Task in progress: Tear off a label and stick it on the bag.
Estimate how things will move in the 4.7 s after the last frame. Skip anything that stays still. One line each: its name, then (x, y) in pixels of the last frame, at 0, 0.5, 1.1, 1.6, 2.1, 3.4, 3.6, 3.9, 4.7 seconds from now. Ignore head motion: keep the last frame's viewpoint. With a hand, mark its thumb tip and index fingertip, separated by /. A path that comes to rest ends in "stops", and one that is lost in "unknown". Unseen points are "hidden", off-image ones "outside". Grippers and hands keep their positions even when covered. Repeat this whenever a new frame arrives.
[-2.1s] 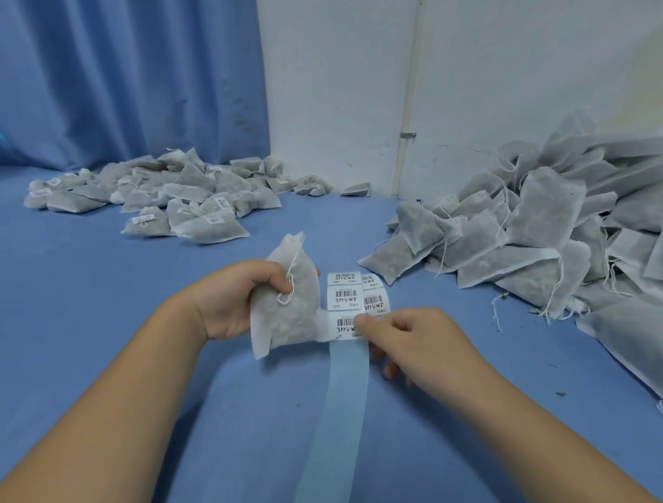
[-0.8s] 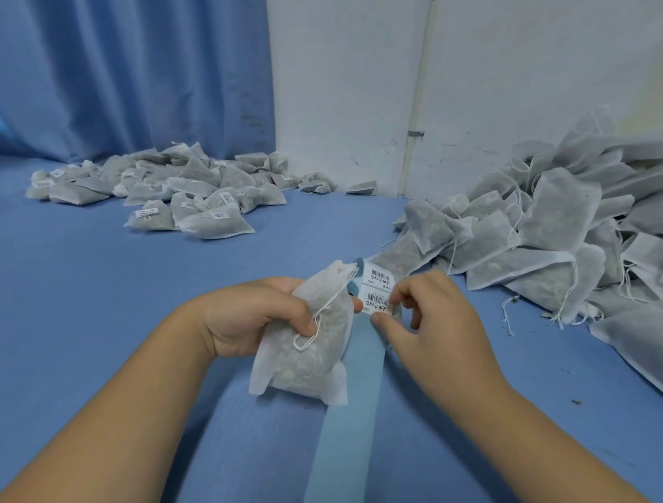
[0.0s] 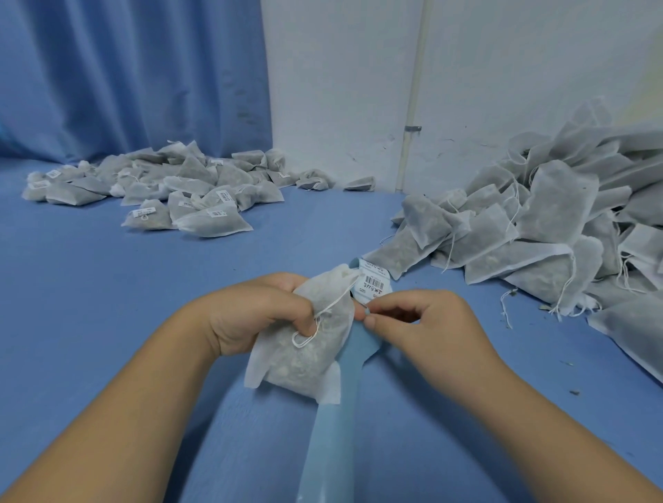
white drawstring sachet bag: (302, 339) (305, 339) (303, 338) (289, 335) (284, 295) (500, 328) (508, 331) (513, 330) (503, 312)
white barcode label: (377, 307) (376, 306) (378, 305) (408, 292) (451, 311) (606, 364) (637, 310) (625, 309) (567, 319)
left hand: (308, 344)/(342, 331) (308, 337)/(360, 331) (306, 336)/(361, 328) (293, 335)/(341, 332) (285, 291)/(327, 270) (544, 302)/(546, 307) (544, 296)/(547, 301) (555, 296)/(561, 304) (565, 284)/(572, 297)
right hand: (363, 317)/(360, 317) (362, 318)/(361, 316) (368, 309)/(362, 312) (419, 288)/(413, 292) (464, 305)/(454, 311) (620, 348)/(595, 350) (649, 305)/(654, 308) (634, 307)/(627, 308) (583, 338)/(558, 329)

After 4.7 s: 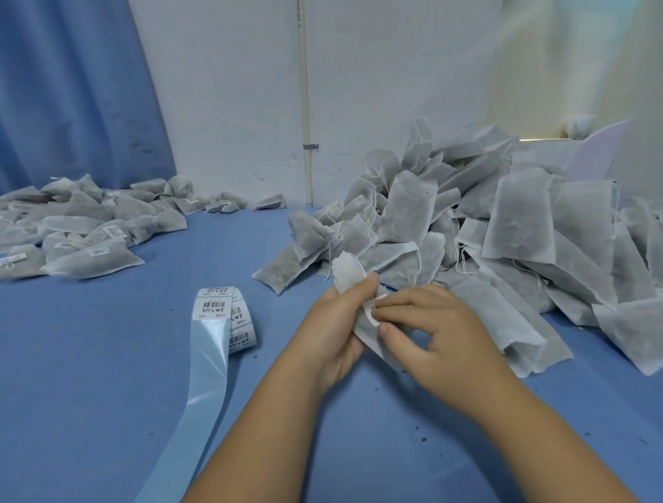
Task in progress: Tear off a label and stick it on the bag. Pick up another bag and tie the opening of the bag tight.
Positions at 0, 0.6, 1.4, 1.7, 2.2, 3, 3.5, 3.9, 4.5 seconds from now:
white drawstring sachet bag: (365, 309) (389, 312) (316, 268) (215, 244) (117, 238) (131, 235) stops
white barcode label: (373, 311) (408, 313) (317, 264) (189, 233) hidden hidden hidden hidden hidden
white drawstring sachet bag: (501, 324) (501, 324) (501, 324) (501, 324) (501, 324) (501, 324) (501, 324) (477, 322) (414, 285)
left hand: (379, 281)/(388, 291) (418, 339)/(424, 308) (299, 243)/(314, 258) (187, 247)/(197, 250) (114, 231)/(111, 231) (341, 239)/(353, 232) (386, 302)/(399, 297) (379, 307)/(396, 301) (438, 307)/(429, 248)
right hand: (383, 325)/(368, 321) (406, 291)/(407, 312) (320, 266)/(320, 273) (202, 228)/(208, 242) (255, 248)/(252, 256) (357, 282)/(345, 285) (438, 299)/(432, 292) (490, 343)/(514, 309) (438, 270)/(429, 236)

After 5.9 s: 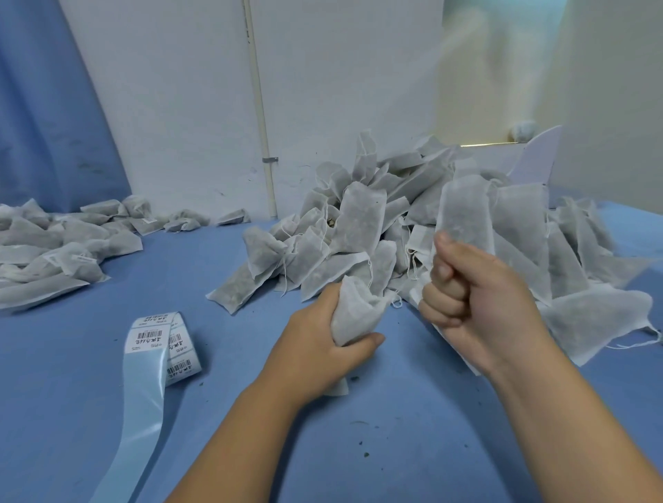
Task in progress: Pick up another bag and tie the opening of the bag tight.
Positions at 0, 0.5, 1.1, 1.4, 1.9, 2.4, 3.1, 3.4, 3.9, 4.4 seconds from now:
white drawstring sachet bag: (354, 322) (391, 341) (325, 375) (316, 390) (305, 390) (314, 420) (322, 419) (339, 399) (337, 408) (341, 402)
left hand: (383, 340)/(362, 311) (428, 357)/(426, 301) (343, 315)/(380, 310) (353, 307)/(369, 332) (353, 316)/(372, 305) (376, 320)/(381, 354) (362, 291)/(388, 300) (347, 286)/(367, 264) (385, 306)/(392, 336) (357, 284)/(368, 313)
right hand: (442, 235)/(455, 276) (537, 210)/(558, 250) (443, 257)/(446, 275) (407, 274)/(402, 261) (358, 301)/(380, 339) (366, 286)/(373, 316) (370, 295)/(366, 308) (365, 298)/(364, 315) (380, 295)/(378, 303) (384, 292)/(382, 286)

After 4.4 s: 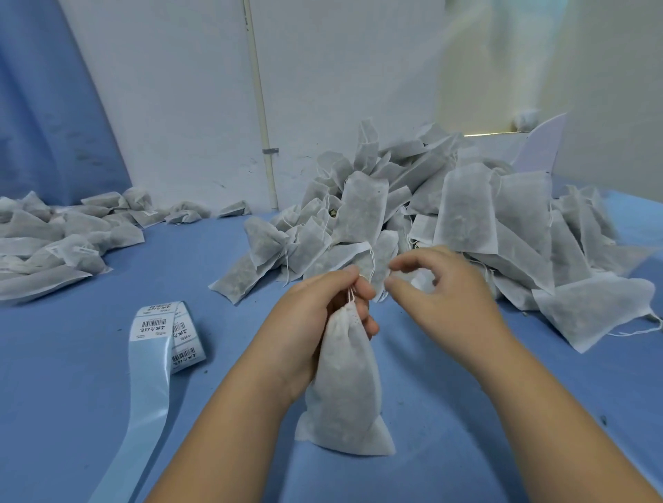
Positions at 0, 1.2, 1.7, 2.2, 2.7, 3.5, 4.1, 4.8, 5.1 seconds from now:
white drawstring sachet bag: (345, 386) (340, 399) (340, 391) (333, 391) (334, 389) (326, 387) stops
left hand: (359, 271)/(371, 299) (374, 294)/(380, 318) (366, 272)/(377, 302) (357, 264)/(356, 306) (360, 265)/(357, 304) (365, 279)/(368, 315) (367, 308)/(355, 326) (367, 310)/(356, 322) (366, 303)/(357, 320)
right hand: (386, 279)/(385, 273) (377, 311)/(379, 315) (384, 303)/(385, 313) (374, 281)/(370, 277) (360, 293)/(359, 280) (360, 298)/(361, 319) (365, 300)/(364, 316) (351, 315)/(367, 321) (360, 295)/(359, 300)

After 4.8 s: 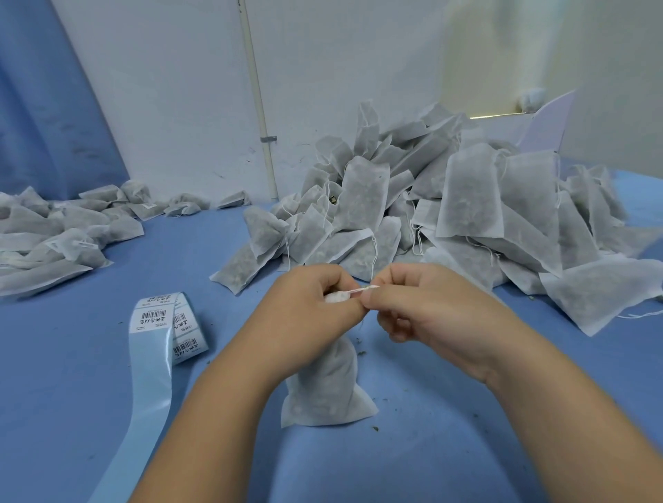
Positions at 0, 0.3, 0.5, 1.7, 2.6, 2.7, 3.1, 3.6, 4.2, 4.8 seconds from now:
white drawstring sachet bag: (326, 375) (326, 372) (326, 372) (304, 379) (324, 362) (330, 350) (328, 320) (332, 315) (300, 285) (96, 285)
left hand: (370, 296)/(359, 309) (369, 289)/(360, 307) (370, 283)/(360, 301) (328, 295)/(327, 309) (353, 311)/(360, 315) (345, 292)/(354, 300) (307, 251)/(325, 255) (340, 288)/(353, 293) (333, 289)/(337, 273) (99, 276)/(116, 269)
right hand: (354, 301)/(370, 307) (362, 281)/(362, 285) (369, 273)/(359, 279) (404, 283)/(395, 283) (421, 244)/(423, 232) (402, 252)/(407, 239) (344, 310)/(338, 305) (355, 312)/(345, 301) (333, 316)/(319, 303) (194, 310)/(173, 306)

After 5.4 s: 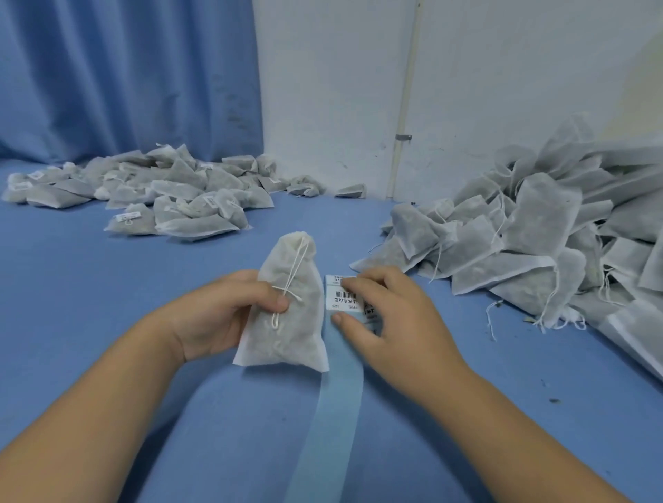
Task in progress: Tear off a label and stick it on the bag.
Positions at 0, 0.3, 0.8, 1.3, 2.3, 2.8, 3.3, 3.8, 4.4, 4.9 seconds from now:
white drawstring sachet bag: (287, 308) (294, 329) (291, 317) (296, 323) (306, 335) (305, 333) (296, 328) (289, 300) (498, 296) (494, 337)
white barcode label: (345, 299) (350, 298) (350, 296) (346, 294) (357, 293) (364, 291) (390, 285) (447, 324) (617, 372) (570, 413)
left hand: (285, 317)/(304, 307) (297, 328)/(319, 321) (284, 324)/(323, 311) (289, 325)/(321, 317) (306, 338)/(331, 327) (304, 337)/(331, 326) (298, 331)/(318, 320) (294, 313)/(311, 299) (511, 300)/(524, 282) (508, 326)/(502, 328)
right hand: (333, 312)/(339, 277) (340, 310)/(344, 285) (342, 304)/(348, 283) (347, 305)/(350, 300) (356, 299)/(351, 310) (366, 295)/(361, 310) (410, 281)/(397, 289) (457, 311)/(449, 325) (626, 347)/(640, 367) (571, 390)/(606, 413)

